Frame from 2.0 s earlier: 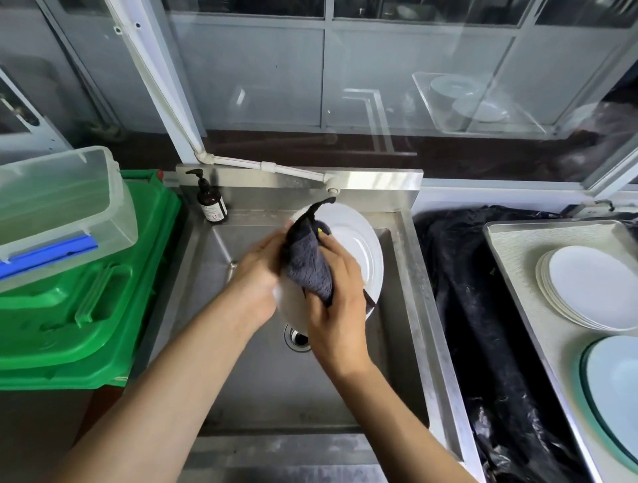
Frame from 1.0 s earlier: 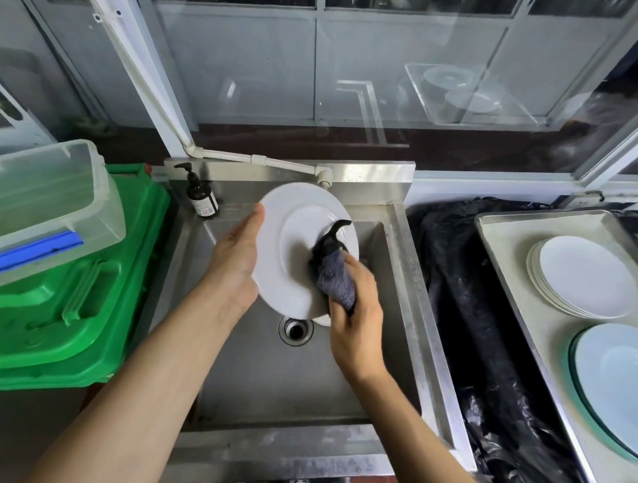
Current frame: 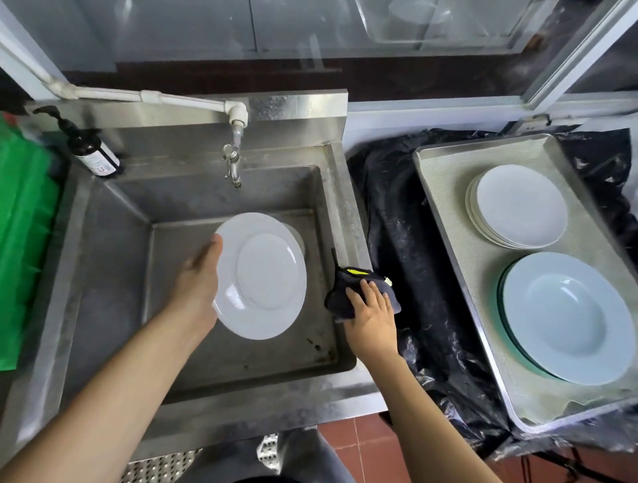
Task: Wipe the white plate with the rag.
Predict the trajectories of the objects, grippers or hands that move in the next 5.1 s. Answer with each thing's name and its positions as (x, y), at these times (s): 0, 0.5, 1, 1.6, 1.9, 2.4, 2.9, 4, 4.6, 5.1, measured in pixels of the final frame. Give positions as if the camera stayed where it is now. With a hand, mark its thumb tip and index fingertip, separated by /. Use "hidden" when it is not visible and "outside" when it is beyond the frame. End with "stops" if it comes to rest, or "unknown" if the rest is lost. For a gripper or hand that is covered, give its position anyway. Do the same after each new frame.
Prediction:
white plate: (258, 276) (271, 268) (249, 271) (323, 263) (399, 250) (505, 232) (520, 208) (525, 203) stops
left hand: (220, 234)/(224, 240) (290, 284)/(296, 273) (265, 328)/(271, 288) (273, 242)/(271, 218) (363, 222)/(360, 206) (483, 201)/(482, 196) (511, 190)/(493, 184) (425, 209)/(432, 197) (262, 261)/(272, 250) (234, 278)/(241, 267)
right hand: (350, 314)/(350, 284) (324, 236)/(316, 259) (317, 281)/(305, 277) (390, 265)/(382, 261) (472, 253)/(470, 246) (564, 237)/(563, 233) (580, 208)/(580, 205) (480, 215)/(476, 202) (322, 260)/(318, 247) (286, 274)/(282, 264)

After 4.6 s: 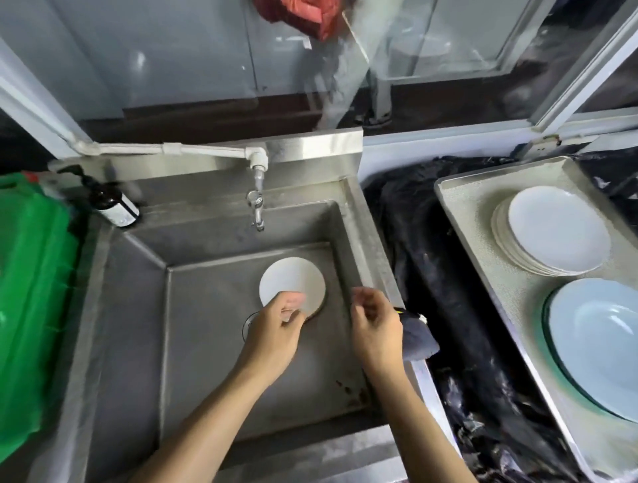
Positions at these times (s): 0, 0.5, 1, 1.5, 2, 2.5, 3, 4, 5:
white plate: (292, 285) (292, 285) (292, 285) (291, 289) (271, 304) (256, 315) (258, 313) (289, 319) (267, 322)
dark gray rag: (415, 337) (415, 337) (415, 337) (415, 337) (415, 337) (415, 337) (415, 337) (391, 322) (277, 270)
left hand: (296, 313)/(306, 299) (261, 326)/(267, 314) (264, 305)/(263, 291) (266, 298)/(261, 285) (242, 322)/(236, 304) (207, 331)/(208, 325) (200, 314)/(214, 312) (224, 302)/(234, 308) (221, 273)/(242, 266)
right hand: (358, 306)/(352, 293) (314, 317)/(309, 307) (318, 297)/(321, 285) (323, 297)/(321, 288) (308, 308)/(310, 299) (305, 324)/(304, 315) (311, 338)/(315, 329) (386, 347)/(391, 314) (252, 296)/(274, 253)

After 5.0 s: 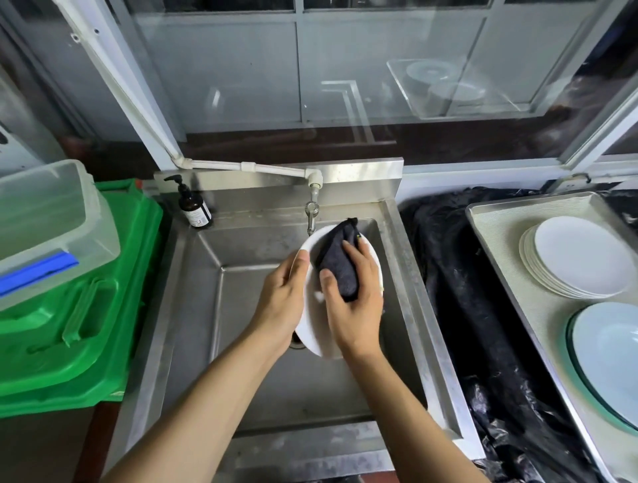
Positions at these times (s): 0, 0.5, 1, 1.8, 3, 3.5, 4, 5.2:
white plate: (337, 291) (328, 290) (310, 281) (316, 280) (318, 284) (310, 288) (308, 290) (289, 269)
dark gray rag: (340, 259) (324, 257) (301, 261) (299, 268) (305, 244) (307, 246) (295, 247) (336, 290)
left hand: (307, 252)/(323, 247) (297, 250)/(316, 247) (278, 245)/(298, 249) (281, 244)/(302, 249) (277, 242)/(298, 240) (273, 241)/(289, 242) (264, 246)/(281, 244) (254, 229)/(265, 239)
right hand: (325, 272)/(342, 243) (308, 277)/(319, 244) (284, 283)/(294, 251) (282, 293)/(292, 259) (298, 264)/(301, 232) (295, 268)/(299, 238) (287, 272)/(289, 241) (308, 306)/(315, 278)

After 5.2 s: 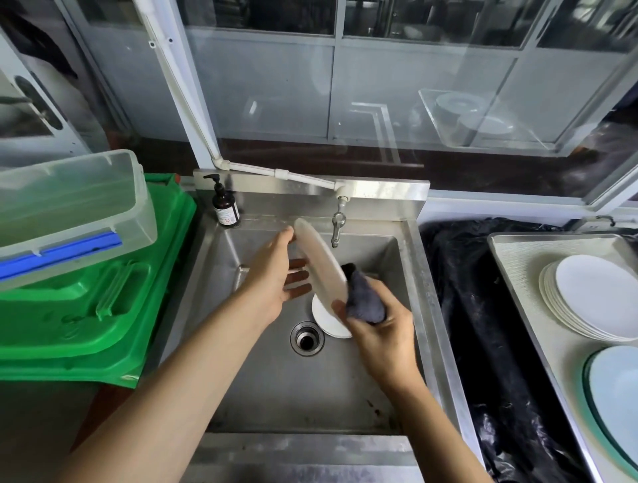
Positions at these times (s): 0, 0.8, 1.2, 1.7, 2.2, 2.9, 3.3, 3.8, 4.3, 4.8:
white plate: (322, 271) (334, 266) (333, 280) (330, 286) (332, 283) (328, 269) (324, 267) (323, 276) (326, 273) (325, 258)
dark gray rag: (363, 296) (389, 315) (409, 261) (361, 244) (367, 229) (332, 259) (357, 260) (354, 232) (369, 236) (318, 264)
left hand: (293, 230)/(301, 240) (288, 237)/(300, 240) (302, 241)/(311, 239) (313, 242)/(321, 242) (323, 243)/(332, 252) (303, 230)/(317, 237) (301, 229)/(315, 233) (310, 237)/(316, 251) (313, 234)/(321, 248) (302, 226)/(317, 233)
right hand: (337, 307)/(346, 281) (382, 282)/(379, 280) (408, 276)/(406, 257) (363, 267)/(370, 231) (359, 251)/(367, 221) (328, 290)/(337, 253) (346, 278)/(357, 250) (349, 254)/(351, 232) (359, 258)/(356, 249) (319, 289)/(328, 255)

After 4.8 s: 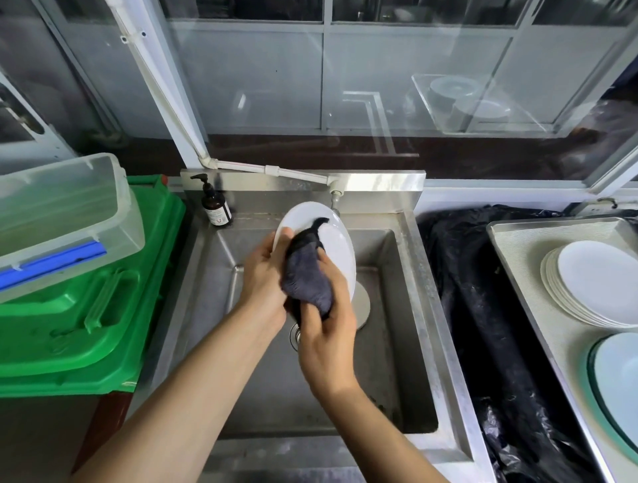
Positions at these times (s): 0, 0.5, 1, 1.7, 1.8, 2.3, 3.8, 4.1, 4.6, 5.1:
white plate: (316, 261) (303, 252) (316, 279) (315, 267) (315, 270) (320, 266) (394, 308) (368, 328) (417, 295) (548, 288)
dark gray rag: (306, 272) (348, 293) (330, 232) (315, 274) (309, 288) (381, 259) (452, 373) stops
left hand: (291, 229)/(306, 236) (269, 218)/(276, 217) (295, 234)/(308, 234) (284, 228)/(290, 233) (283, 230)/(289, 233) (290, 233)/(291, 235) (405, 322)/(409, 311) (388, 365)/(403, 344) (372, 272)/(378, 260) (504, 263)/(515, 254)
right hand: (311, 295)/(319, 258) (349, 306)/(348, 286) (331, 254)/(334, 223) (316, 303)/(319, 268) (310, 309)/(312, 276) (376, 273)/(370, 265) (432, 281)/(417, 310) (426, 336)/(416, 340) (478, 315)/(470, 305) (626, 298)/(627, 293)

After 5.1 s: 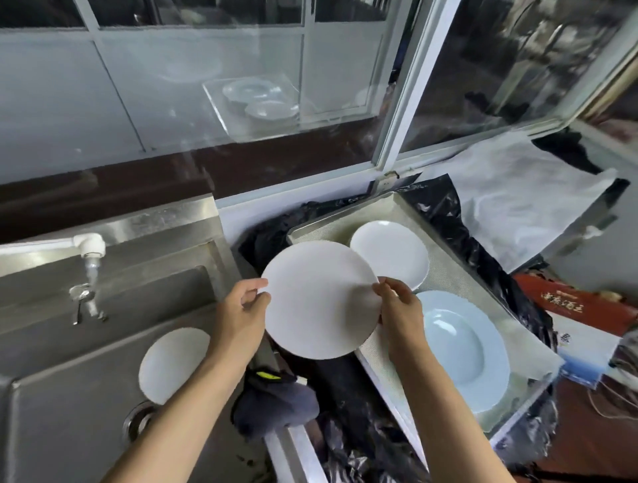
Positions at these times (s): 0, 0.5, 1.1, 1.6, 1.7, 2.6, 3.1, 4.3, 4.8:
white plate: (320, 299) (391, 256) (393, 255) (395, 253) (395, 253) (395, 253) hidden hidden hidden
white plate: (174, 364) (174, 364) (174, 364) (174, 364) (174, 364) (174, 364) (174, 364) (162, 383) (117, 425)
left hand: (268, 293)/(275, 280) (356, 250)/(363, 241) (365, 253)/(364, 245) (348, 262)/(353, 252) (336, 267)/(344, 256) (111, 446)/(120, 431) (126, 423)/(130, 406) (135, 410)/(131, 395) (70, 456)/(64, 436)
right hand: (379, 285)/(377, 281) (432, 252)/(427, 247) (432, 254)/(427, 261) (397, 256)/(393, 246) (383, 260)/(377, 249) (187, 417)/(183, 401) (196, 381)/(195, 369) (205, 373)/(205, 363) (183, 408)/(184, 397)

